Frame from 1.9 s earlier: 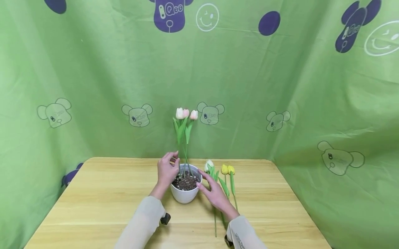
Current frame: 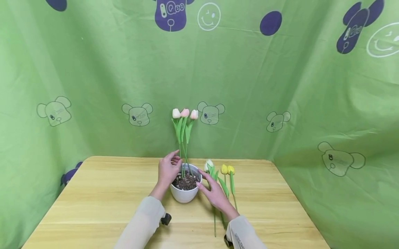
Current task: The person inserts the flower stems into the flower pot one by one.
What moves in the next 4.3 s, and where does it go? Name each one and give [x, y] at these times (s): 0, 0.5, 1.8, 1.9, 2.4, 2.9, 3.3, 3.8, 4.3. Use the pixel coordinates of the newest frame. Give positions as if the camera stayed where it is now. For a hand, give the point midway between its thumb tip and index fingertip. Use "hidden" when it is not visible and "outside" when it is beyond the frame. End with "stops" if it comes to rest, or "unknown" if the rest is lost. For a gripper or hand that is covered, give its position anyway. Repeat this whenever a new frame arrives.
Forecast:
left hand: [191, 155] [190, 155] [182, 176] stops

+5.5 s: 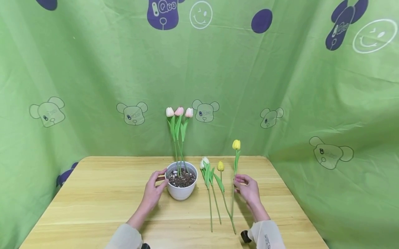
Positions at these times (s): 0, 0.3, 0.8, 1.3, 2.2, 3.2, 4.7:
yellow tulip: [234, 174] [233, 169] [223, 159] [211, 148] [190, 146] [182, 147] [175, 147]
right hand: [244, 178] [241, 173] [231, 165] [218, 155] [198, 151] [190, 150] [184, 154]

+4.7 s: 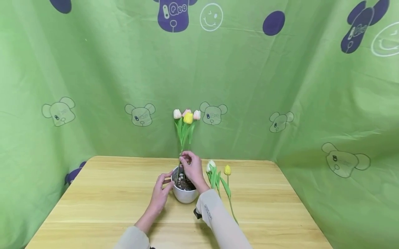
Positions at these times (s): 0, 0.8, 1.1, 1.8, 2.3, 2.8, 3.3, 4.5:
right hand: [190, 156] [188, 156] [189, 156] [202, 157] [219, 166] [237, 177] [243, 192] [238, 203]

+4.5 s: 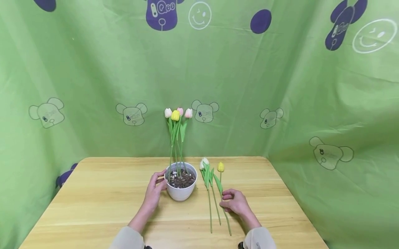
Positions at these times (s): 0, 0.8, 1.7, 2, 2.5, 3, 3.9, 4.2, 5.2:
yellow tulip: [222, 193] [223, 193] [225, 192] [225, 190] [225, 182] [220, 172] [202, 153] [199, 149] [189, 145]
right hand: [231, 198] [233, 198] [233, 197] [234, 194] [234, 186] [227, 177] [210, 159] [206, 155] [197, 150]

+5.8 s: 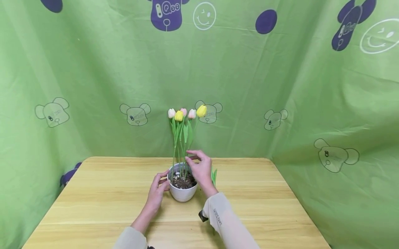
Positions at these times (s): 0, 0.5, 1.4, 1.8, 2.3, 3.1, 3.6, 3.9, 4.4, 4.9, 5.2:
yellow tulip: [188, 147] [184, 147] stops
right hand: [196, 154] [192, 157] [191, 159] [190, 159] [190, 160] [190, 160] [192, 159] [195, 159] [215, 165] [231, 184] [229, 191]

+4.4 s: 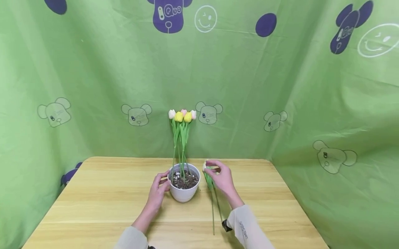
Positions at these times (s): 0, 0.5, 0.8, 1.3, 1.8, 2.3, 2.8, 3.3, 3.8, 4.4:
white tulip: [215, 190] [215, 190] [215, 190] [215, 191] [218, 189] [220, 185] [220, 178] [220, 170] [217, 155] [210, 144]
right hand: [215, 165] [231, 184] [229, 192] [224, 194] [227, 195] [231, 190] [231, 184] [229, 176] [224, 162] [217, 152]

